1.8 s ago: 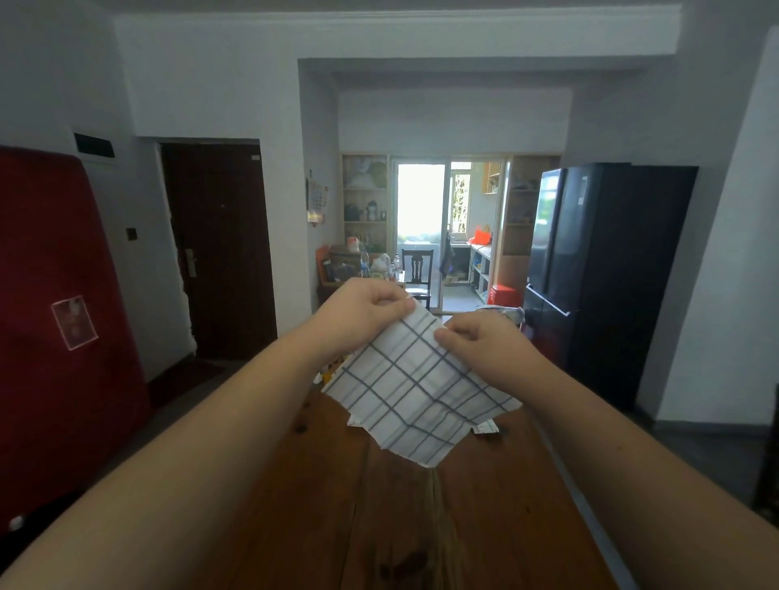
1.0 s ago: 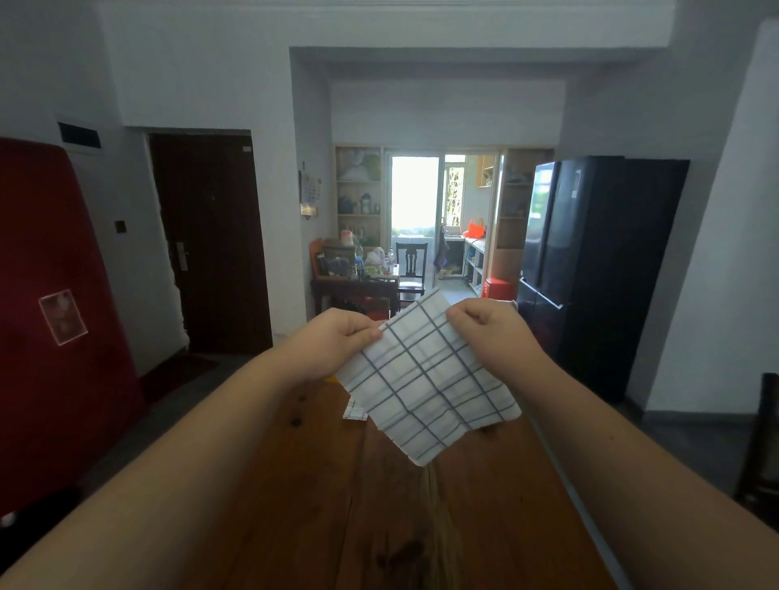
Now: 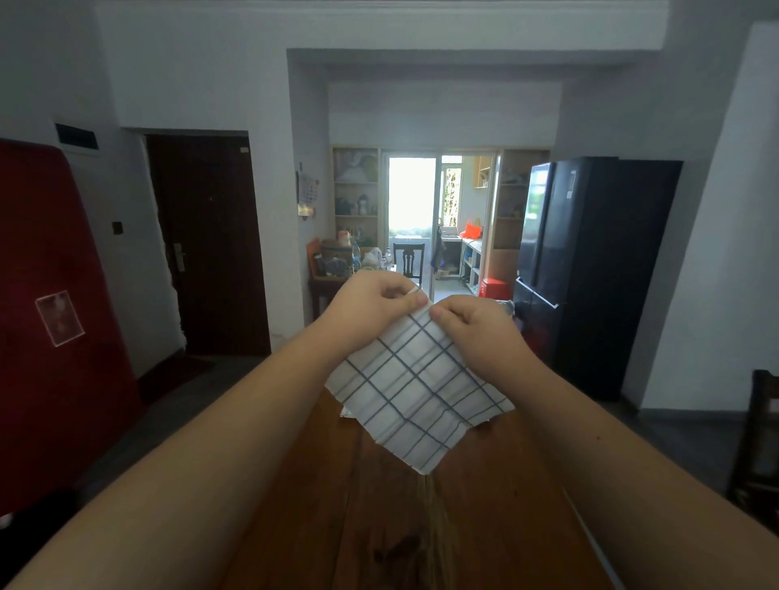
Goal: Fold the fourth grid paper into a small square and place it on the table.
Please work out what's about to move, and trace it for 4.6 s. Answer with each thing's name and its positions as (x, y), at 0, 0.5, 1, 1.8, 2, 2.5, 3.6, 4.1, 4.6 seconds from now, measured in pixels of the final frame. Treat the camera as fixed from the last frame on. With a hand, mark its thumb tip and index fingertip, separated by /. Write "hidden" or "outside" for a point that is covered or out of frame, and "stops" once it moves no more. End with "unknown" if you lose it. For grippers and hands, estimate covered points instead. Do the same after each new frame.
white grid paper: (416, 387) (396, 367) (400, 387) (361, 361) (367, 362) (376, 373) (406, 400) (410, 411) (410, 414)
left hand: (422, 295)/(422, 302) (391, 263)/(391, 272) (419, 312)/(419, 318) (348, 273)/(350, 280) (358, 279)/(359, 288) (367, 281)/(368, 290) (397, 331)/(412, 345) (406, 341)/(416, 344) (393, 334)/(406, 343)
right hand: (432, 307)/(430, 324) (457, 343)/(452, 355) (432, 341)/(424, 338) (453, 368)/(449, 377) (448, 367)/(445, 368) (421, 346)/(416, 349) (440, 352)/(436, 352) (428, 352)/(423, 353) (441, 351)/(436, 352)

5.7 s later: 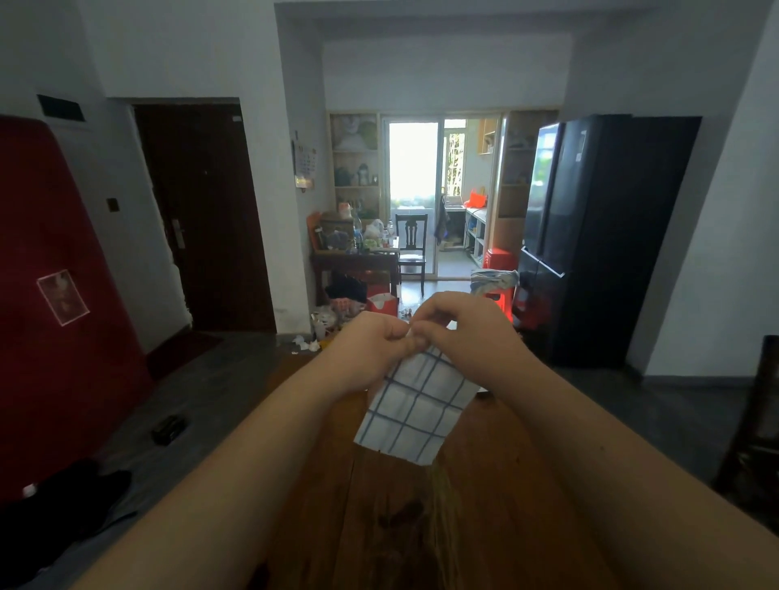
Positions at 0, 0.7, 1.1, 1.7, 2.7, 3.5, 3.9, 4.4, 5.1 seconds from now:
white grid paper: (416, 403) (436, 360) (415, 401) (451, 354) (425, 368) (436, 386) (446, 376) (453, 389) (443, 396)
left hand: (425, 336)/(409, 361) (376, 362)/(383, 381) (426, 336)/(424, 363) (384, 358)/(389, 382) (408, 329)/(417, 325) (411, 335)/(423, 325) (415, 330)/(423, 341) (430, 350)/(435, 346) (425, 346)/(430, 346)
right hand: (416, 324)/(413, 327) (465, 281)/(458, 287) (424, 324)/(421, 326) (478, 277)/(473, 286) (438, 322)/(434, 320) (435, 340)/(433, 342) (447, 332)/(447, 334) (447, 333)/(442, 338) (441, 330)/(436, 336)

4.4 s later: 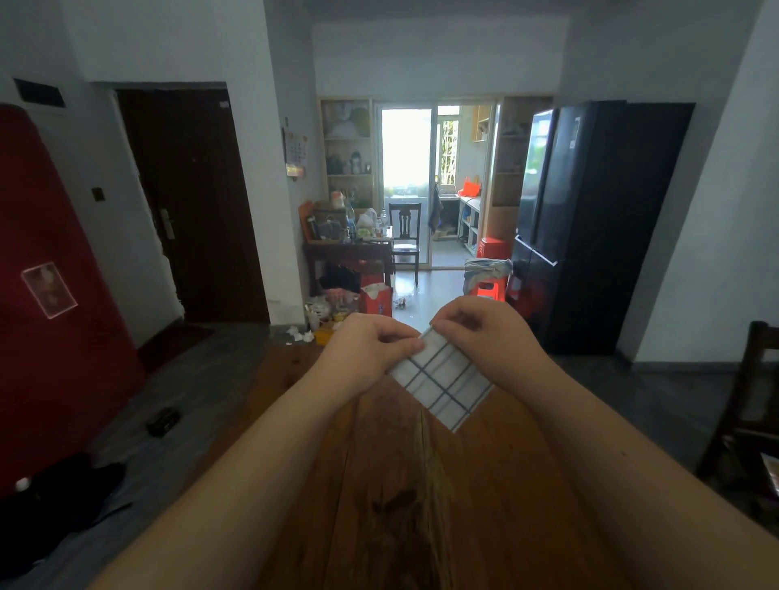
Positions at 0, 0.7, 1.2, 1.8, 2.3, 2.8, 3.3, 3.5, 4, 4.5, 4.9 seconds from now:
white grid paper: (443, 378) (433, 385) (419, 383) (379, 349) (427, 395) (422, 399) (429, 426) (379, 460) outside outside outside
left hand: (420, 339)/(425, 335) (415, 335)/(420, 335) (408, 325)/(412, 319) (355, 290)/(364, 294) (420, 328)/(424, 333) (416, 341)/(421, 343) (412, 402)/(408, 396) (362, 464)/(359, 451) outside outside outside
right hand: (437, 322)/(432, 327) (431, 319)/(426, 325) (415, 329)/(416, 356) (448, 335)/(436, 346) (423, 342)/(439, 371) (472, 368)/(464, 373) (437, 401)/(434, 406) (394, 431)/(385, 436) outside outside outside

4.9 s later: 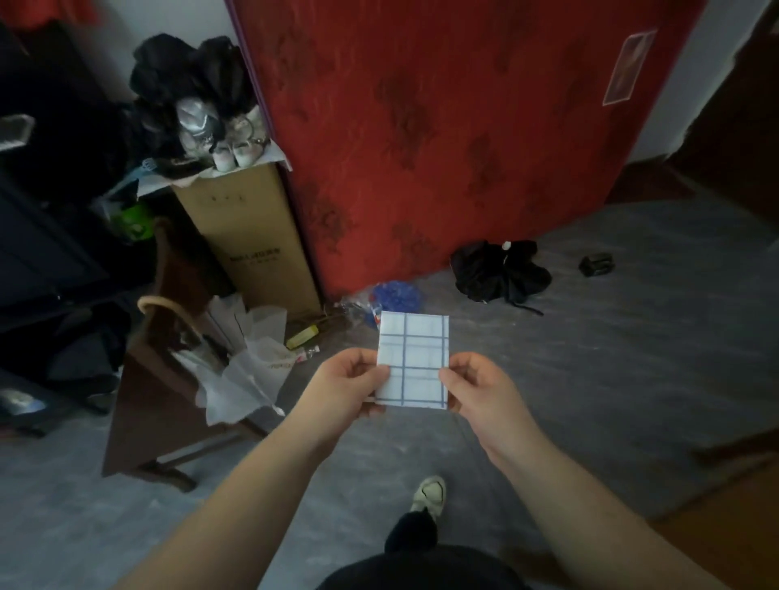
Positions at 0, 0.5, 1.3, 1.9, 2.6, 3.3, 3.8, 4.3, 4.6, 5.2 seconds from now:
white grid paper: (413, 360) (511, 203) (724, 128) outside outside outside outside outside outside outside
left hand: (384, 368)/(389, 368) (491, 197)/(494, 200) (704, 122)/(707, 123) outside outside outside outside outside outside outside
right hand: (441, 373)/(436, 371) (533, 211)/(530, 209) (735, 139)/(730, 140) outside outside outside outside outside outside outside

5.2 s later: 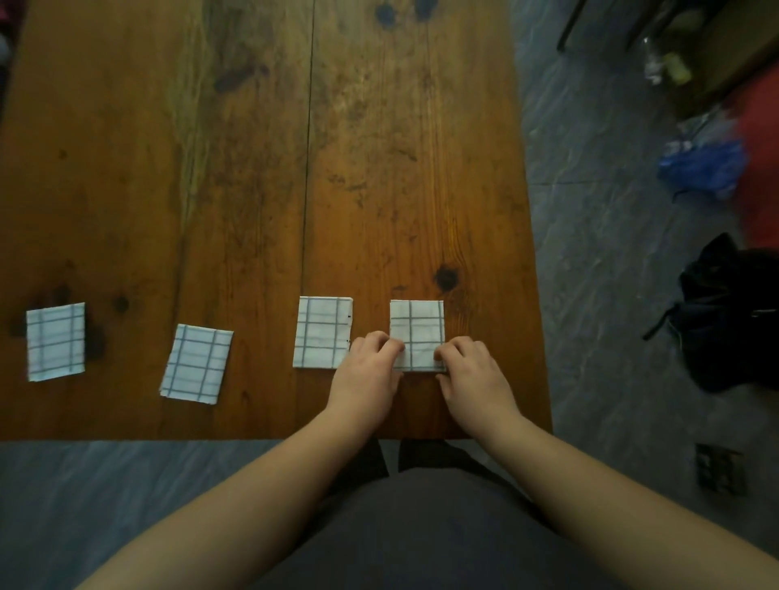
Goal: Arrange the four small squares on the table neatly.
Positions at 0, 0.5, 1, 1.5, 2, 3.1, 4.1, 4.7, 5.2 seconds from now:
white grid paper: (417, 335) (408, 312) stops
folded grid paper square: (323, 332) (323, 332) (323, 332) (323, 332) (302, 312) stops
folded grid paper square: (197, 364) (197, 364) (197, 364) (197, 364) (197, 364) (201, 363) (190, 315) (193, 310) (192, 309)
left hand: (402, 365)/(402, 337) (393, 340)/(391, 314) (382, 340)/(385, 311) (291, 353)/(294, 327) (276, 338)/(281, 314) (181, 361)/(185, 329) (164, 346)/(169, 316) (164, 337)/(173, 313) (164, 337)/(173, 313)
right hand: (439, 369)/(433, 351) (432, 341)/(426, 328) (422, 347)/(419, 325) (325, 368)/(328, 338) (307, 341)/(308, 323) (221, 369)/(225, 337) (191, 344)/(193, 323) (198, 341)/(199, 321) (201, 338)/(202, 319)

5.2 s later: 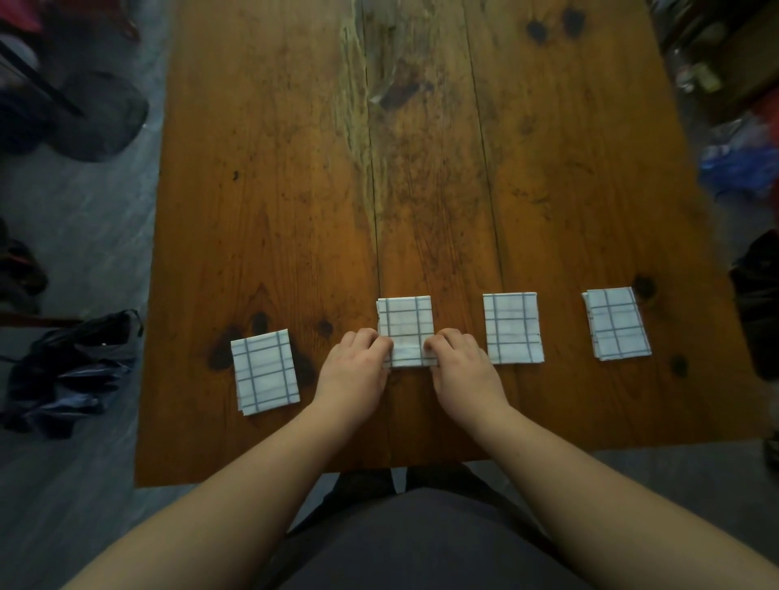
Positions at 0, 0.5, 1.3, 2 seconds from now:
folded grid paper square: (265, 371) (265, 371) (265, 371) (292, 342)
left hand: (390, 361)/(391, 335) (362, 367)/(364, 334) (248, 409)/(244, 375) (270, 373)/(271, 343)
right hand: (431, 360)/(424, 341) (405, 367)/(399, 338) (283, 401)/(275, 376) (305, 372)/(301, 354)

